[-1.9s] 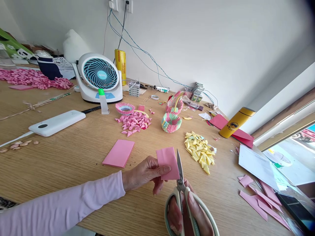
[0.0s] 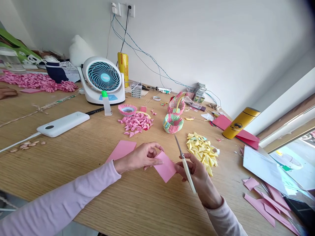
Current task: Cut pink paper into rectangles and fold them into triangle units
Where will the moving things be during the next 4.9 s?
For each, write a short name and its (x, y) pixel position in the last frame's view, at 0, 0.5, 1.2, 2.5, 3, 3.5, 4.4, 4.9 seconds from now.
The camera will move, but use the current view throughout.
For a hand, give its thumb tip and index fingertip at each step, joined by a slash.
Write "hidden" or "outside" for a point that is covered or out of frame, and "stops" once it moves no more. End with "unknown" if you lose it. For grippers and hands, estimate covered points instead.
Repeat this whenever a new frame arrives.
white-handled scissors: (183, 159) (186, 159) (186, 157) (189, 182) (191, 186) (190, 188) (186, 190) (180, 161)
small pink paper piece: (165, 166) (168, 159) (171, 155) (170, 156) (170, 162) (169, 168) (167, 174) (150, 153)
left hand: (165, 162)/(163, 154) (167, 161)/(162, 154) (163, 153)/(163, 156) (162, 152)/(161, 155) (163, 156)/(152, 163) (164, 162)/(154, 169) (164, 169)/(160, 179) (150, 146)/(144, 152)
right hand: (175, 167)/(181, 161) (175, 164)/(182, 157) (175, 162)/(180, 155) (194, 182)/(178, 193) (197, 188)/(182, 199) (199, 186)/(179, 198) (192, 193)/(179, 208) (175, 168)/(179, 162)

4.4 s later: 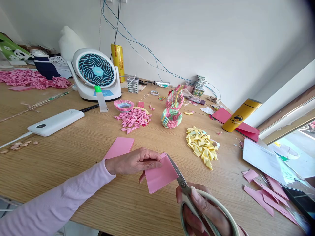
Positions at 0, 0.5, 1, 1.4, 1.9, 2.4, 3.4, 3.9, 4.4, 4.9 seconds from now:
white-handled scissors: (185, 186) (179, 156) (177, 159) (184, 156) (183, 164) (184, 174) (185, 179) (183, 180) (183, 185) (200, 169)
small pink paper piece: (161, 174) (145, 150) (143, 144) stops
small pink paper piece: (171, 170) (171, 170) (167, 166) (169, 156) (155, 149) (157, 152) (160, 153) (165, 165) (162, 171) (161, 164)
left hand: (162, 166)/(158, 175) (148, 142)/(141, 148) (166, 168)/(161, 160) (171, 152)/(166, 151) (157, 136)/(165, 140) (154, 136)/(165, 145) (156, 135)/(164, 147) (171, 165)/(169, 170) (173, 173)/(172, 178) (170, 163)/(169, 168)
right hand: (191, 189)/(177, 204) (173, 163)/(178, 157) (174, 170)/(175, 161) (174, 165)/(179, 156) (187, 167)/(174, 169) (189, 174)/(176, 185) (192, 174)/(177, 191) (189, 178)/(174, 193) (190, 180)/(174, 200) (200, 173)/(189, 177)

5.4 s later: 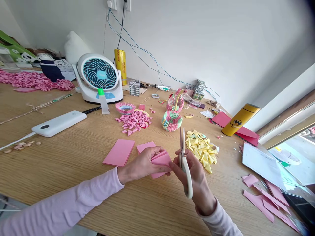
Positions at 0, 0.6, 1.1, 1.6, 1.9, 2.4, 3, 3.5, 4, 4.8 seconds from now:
white-handled scissors: (183, 156) (189, 153) (195, 153) (194, 155) (187, 157) (187, 180) (187, 182) (191, 192) (186, 197) (195, 175)
small pink paper piece: (161, 160) (166, 157) (171, 147) (163, 156) (163, 152) (162, 153) (165, 160) (164, 171) (164, 174) hidden
left hand: (173, 168)/(167, 162) (161, 143)/(157, 152) (170, 151)/(165, 155) (169, 154)/(161, 157) (165, 147)/(158, 156) (160, 145)/(153, 153) (163, 151)/(157, 159) (162, 163)/(156, 171) (163, 172)/(160, 176) unknown
right hand: (170, 162)/(176, 156) (178, 156)/(183, 150) (184, 153)/(189, 148) (177, 159)/(185, 153) (172, 162)/(177, 158) (194, 182)/(177, 192) (194, 183)/(179, 194) (200, 188)/(183, 209) (193, 198)/(179, 215) (197, 173)/(187, 183)

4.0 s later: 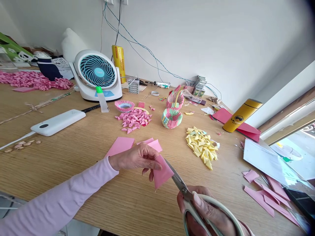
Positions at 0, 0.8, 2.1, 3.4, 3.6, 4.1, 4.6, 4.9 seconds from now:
white-handled scissors: (186, 193) (195, 172) (184, 157) (186, 154) (188, 154) (186, 154) (189, 152) (191, 149)
small pink paper piece: (146, 142) hidden (145, 137) (148, 133) (154, 149) (156, 163) stops
small pink paper piece: (155, 146) (155, 146) (155, 146) (155, 146) (152, 144) (146, 142) (156, 150) (165, 158)
right hand: (193, 194)/(179, 211) (197, 170)/(186, 180) (179, 157)/(175, 161) (178, 155)/(178, 159) (181, 153)/(180, 160) (179, 155)/(179, 159) (180, 153)/(180, 154) (178, 155)/(183, 147)

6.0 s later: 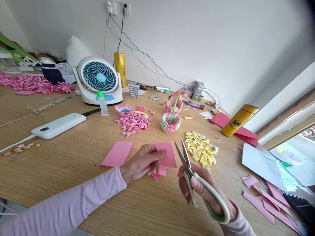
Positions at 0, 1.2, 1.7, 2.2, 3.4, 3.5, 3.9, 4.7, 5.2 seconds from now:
white-handled scissors: (189, 172) (194, 187) (193, 193) (190, 195) (180, 193) (179, 194) (192, 185) (191, 177) (192, 171)
small pink paper piece: (166, 155) (164, 169) (160, 172) (162, 168) (159, 179) (159, 179) (157, 169) (157, 159) (157, 159)
left hand: (167, 153)/(165, 159) (167, 169)/(161, 170) (168, 166)/(168, 170) (168, 169)/(171, 173) (171, 184)/(171, 188) (171, 183)/(172, 186) (169, 171)/(168, 176) (150, 144)/(144, 135) (127, 150)/(118, 140)
right hand: (191, 179)/(181, 179) (199, 193)/(187, 198) (199, 197)/(185, 206) (196, 197)/(179, 209) (185, 198)/(175, 210) (184, 199)/(175, 209) (194, 183)/(184, 197) (189, 178)/(183, 179) (184, 177)/(185, 176)

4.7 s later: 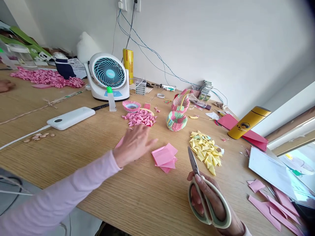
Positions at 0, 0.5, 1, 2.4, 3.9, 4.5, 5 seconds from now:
large folded pink paper: (121, 144) (125, 147) (172, 142) (182, 151) (183, 150) (183, 152) (183, 153)
left hand: (156, 140)/(150, 132) (134, 146)/(125, 135) (173, 136)/(172, 141) (172, 148)/(176, 153) (178, 151)/(174, 155) (177, 150)/(172, 154) (178, 154)/(174, 161)
right hand: (195, 176)/(188, 177) (189, 175)/(190, 175) (195, 162)/(194, 167) (185, 158)/(185, 155) (185, 156)/(184, 159) (186, 156)/(186, 160) (189, 152)/(187, 154)

